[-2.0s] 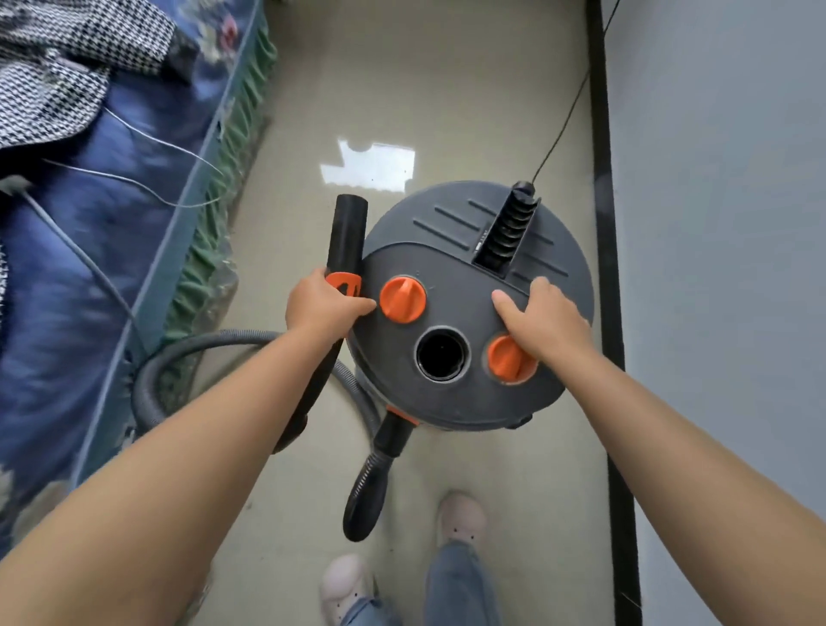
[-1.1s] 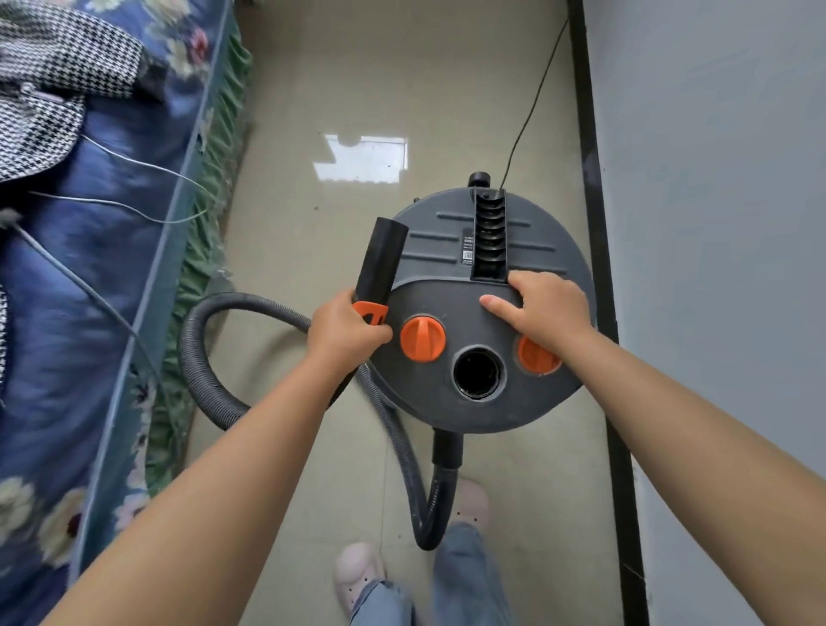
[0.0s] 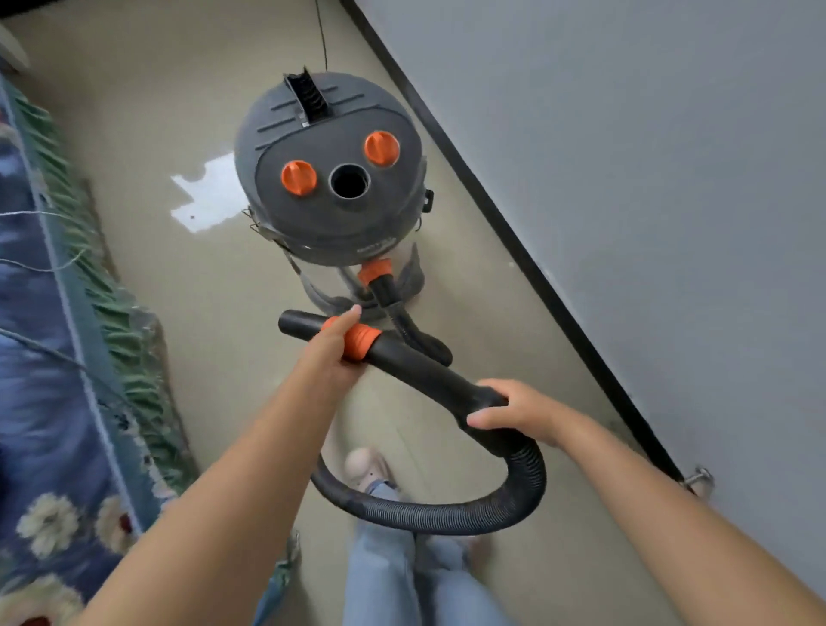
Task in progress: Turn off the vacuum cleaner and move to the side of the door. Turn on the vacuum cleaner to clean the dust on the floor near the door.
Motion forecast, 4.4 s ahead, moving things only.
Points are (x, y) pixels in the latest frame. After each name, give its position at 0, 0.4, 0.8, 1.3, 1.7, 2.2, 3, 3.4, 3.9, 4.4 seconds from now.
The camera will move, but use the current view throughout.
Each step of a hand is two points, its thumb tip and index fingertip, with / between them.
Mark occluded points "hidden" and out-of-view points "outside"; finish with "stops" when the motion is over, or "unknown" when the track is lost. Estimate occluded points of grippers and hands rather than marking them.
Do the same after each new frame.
black vacuum hose with black and orange handle: (359, 341) (604, 420) (618, 411) (536, 314) (503, 249) (450, 247) (615, 366) outside outside (682, 564)
orange rotary knob: (299, 178) (299, 178) (299, 178) (299, 178) (351, 148) (321, 178) (310, 167) hidden hidden hidden
left hand: (367, 307)/(362, 322) (602, 386)/(585, 395) (605, 349)/(582, 362) (469, 224)/(453, 228) (375, 162)/(366, 147) (333, 183)/(314, 193) (431, 267)/(417, 266) (558, 529)/(530, 498) (561, 560)/(576, 538) (562, 504)/(558, 485)
right hand: (467, 427)/(464, 419) (697, 564)/(702, 543) (697, 557)/(703, 536) (524, 354)/(556, 362) (491, 290)/(518, 297) (438, 289)/(464, 298) (567, 398)/(584, 422) outside outside (644, 576)/(648, 585)

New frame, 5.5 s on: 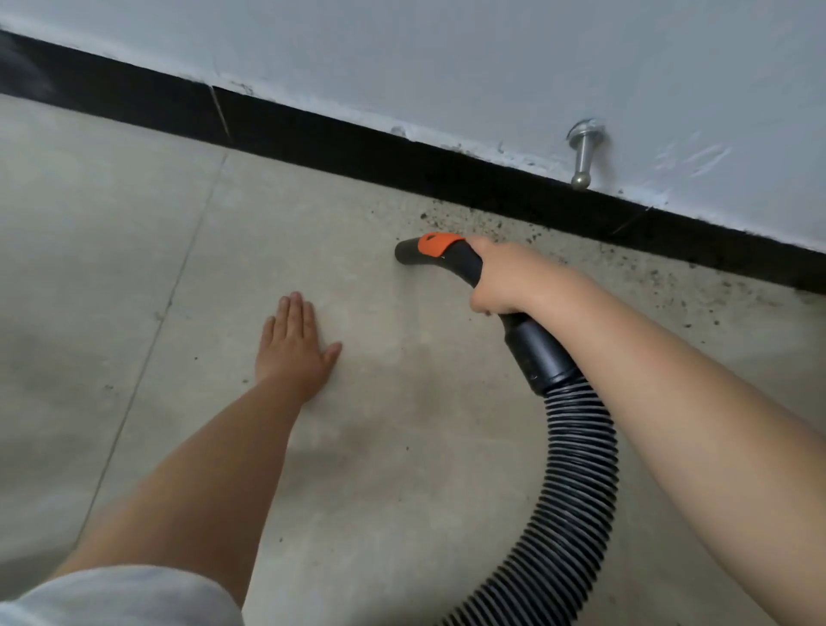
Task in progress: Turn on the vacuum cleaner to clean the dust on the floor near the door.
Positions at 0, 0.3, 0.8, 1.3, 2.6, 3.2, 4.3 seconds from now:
black vacuum hose with black and orange handle: (441, 247) (497, 221) (475, 206) (479, 200) (437, 206) (440, 197) (529, 248)
left hand: (336, 335)/(301, 295) (333, 325)/(299, 283) (330, 336)/(302, 286) (326, 341)/(300, 289) (320, 350)/(299, 290) (313, 344)/(296, 283) (396, 335)/(386, 292)
right hand: (481, 296)/(464, 240) (512, 283)/(517, 227) (490, 265)/(494, 216) (491, 255)/(497, 204) (465, 260)/(458, 206) (465, 254)/(458, 200) (555, 306)/(551, 249)

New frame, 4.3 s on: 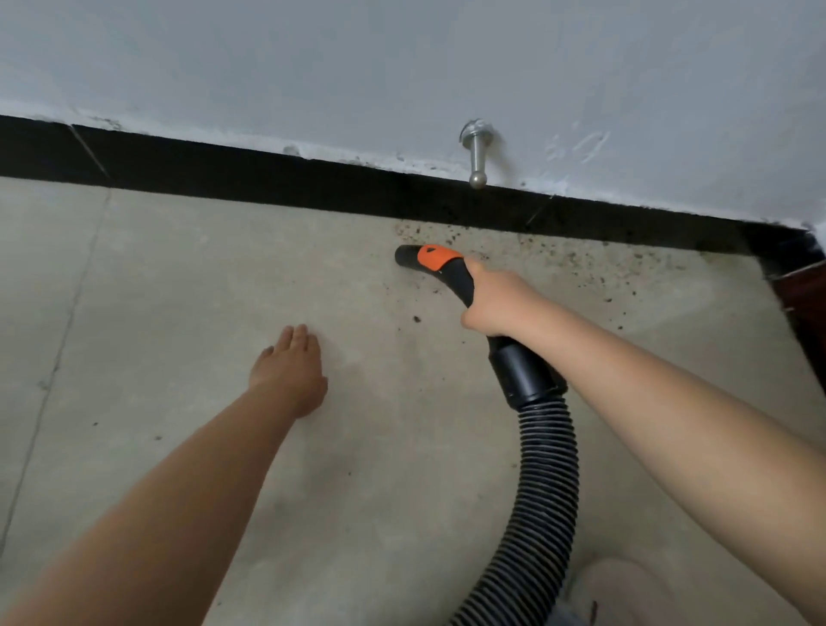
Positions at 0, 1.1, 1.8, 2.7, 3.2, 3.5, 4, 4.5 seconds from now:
black vacuum hose with black and orange handle: (440, 259) (473, 229) (422, 241) (506, 321) (466, 276) (468, 272) (496, 258) (496, 257)
left hand: (323, 365)/(308, 321) (315, 358)/(293, 318) (300, 355)/(278, 315) (345, 356)/(343, 318) (321, 365)/(314, 328) (307, 362)/(297, 326) (356, 351)/(353, 317) (353, 340)/(349, 314)
right hand: (472, 314)/(462, 258) (495, 284)/(488, 227) (457, 290)/(439, 235) (549, 388)/(527, 313) (503, 328)/(479, 266) (506, 324)/(482, 266) (530, 313)/(511, 258) (530, 313)/(513, 253)

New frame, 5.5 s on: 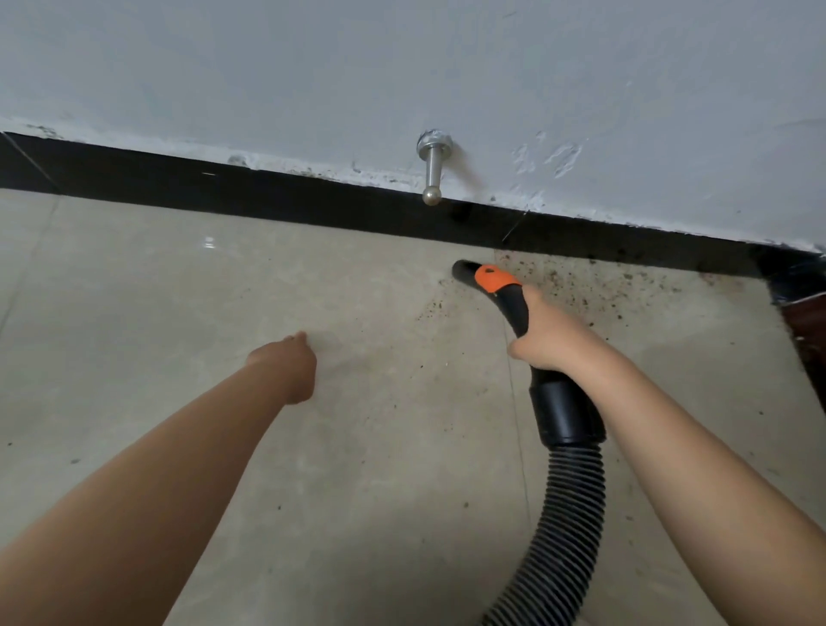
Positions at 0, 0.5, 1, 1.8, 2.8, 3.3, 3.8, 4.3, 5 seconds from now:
black vacuum hose with black and orange handle: (497, 280) (516, 284) (468, 328) (487, 285) (261, 266) (410, 336) (481, 342) (511, 364) (553, 310)
left hand: (300, 364)/(300, 331) (302, 383)/(300, 328) (312, 386)/(314, 340) (286, 376)/(280, 331) (216, 365)/(196, 323) (289, 341)/(295, 312) (319, 348)/(329, 318) (340, 355)/(354, 323) (429, 338)/(427, 310)
right hand: (515, 348)/(519, 286) (532, 348)/(533, 291) (505, 394)/(491, 322) (510, 347)/(505, 282) (307, 323)/(296, 264) (457, 400)/(436, 327) (523, 405)/(507, 333) (549, 437)/(542, 360) (577, 371)/(573, 309)

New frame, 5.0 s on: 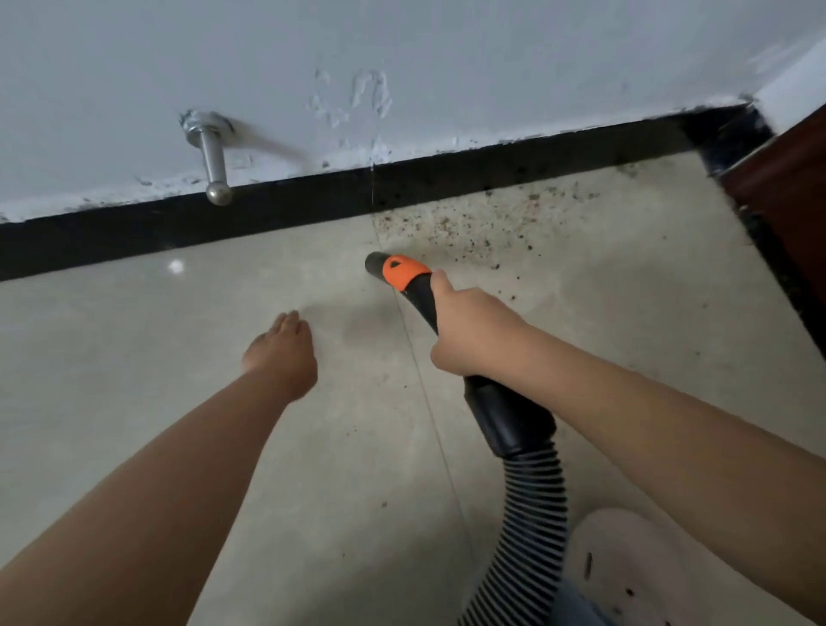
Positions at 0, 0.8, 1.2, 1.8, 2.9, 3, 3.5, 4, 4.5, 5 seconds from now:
black vacuum hose with black and orange handle: (405, 274) (436, 207) (452, 214) (571, 183) (702, 158) (711, 157) (739, 152) (754, 177) (755, 167) (752, 142)
left hand: (301, 339)/(298, 306) (299, 314)/(283, 298) (327, 314)/(311, 288) (371, 270)/(359, 235) (523, 193)/(530, 148) (535, 187)/(542, 145) (557, 177)/(562, 137) (551, 174)/(557, 131) (550, 204)/(554, 164) (528, 222)/(524, 185)
right hand: (444, 336)/(433, 263) (448, 266)/(456, 212) (455, 267)/(470, 228) (567, 226)/(586, 204) (681, 194)/(697, 187) (689, 193)/(705, 184) (716, 183)/(728, 185) (733, 212)/(749, 210) (741, 201)/(756, 195) (753, 175)/(754, 166)

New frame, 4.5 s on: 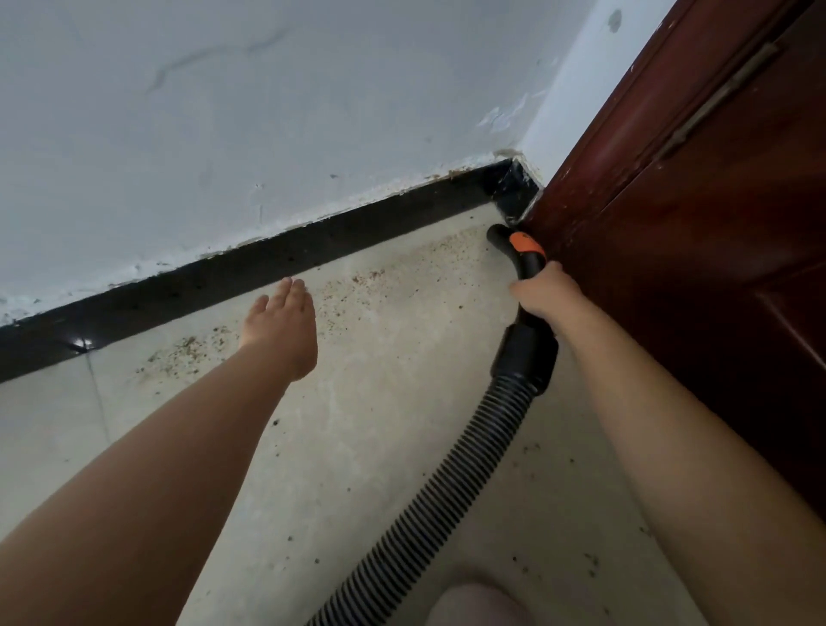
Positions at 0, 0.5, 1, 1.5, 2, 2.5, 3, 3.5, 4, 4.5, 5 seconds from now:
black vacuum hose with black and orange handle: (525, 247) (510, 224) (480, 240) (361, 273) (262, 319) (180, 348) (82, 405) (138, 394) (252, 347) (311, 312) (213, 333)
left hand: (300, 327)/(304, 276) (278, 352)/(277, 304) (247, 378)/(232, 332) (152, 434)/(124, 389) (79, 489)/(50, 436) (73, 489)/(53, 433) (50, 497)/(32, 442) (10, 540)/outside (65, 528)/(46, 472) (118, 506)/(92, 460) (68, 529)/(39, 483)
right hand: (515, 288)/(541, 272) (513, 263)/(525, 245) (489, 284)/(506, 267) (374, 323)/(389, 303) (271, 381)/(304, 324) (187, 425)/(227, 363) (109, 480)/(138, 402) (155, 468)/(188, 385) (271, 409)/(294, 365) (326, 378)/(352, 329) (240, 399)/(251, 352)

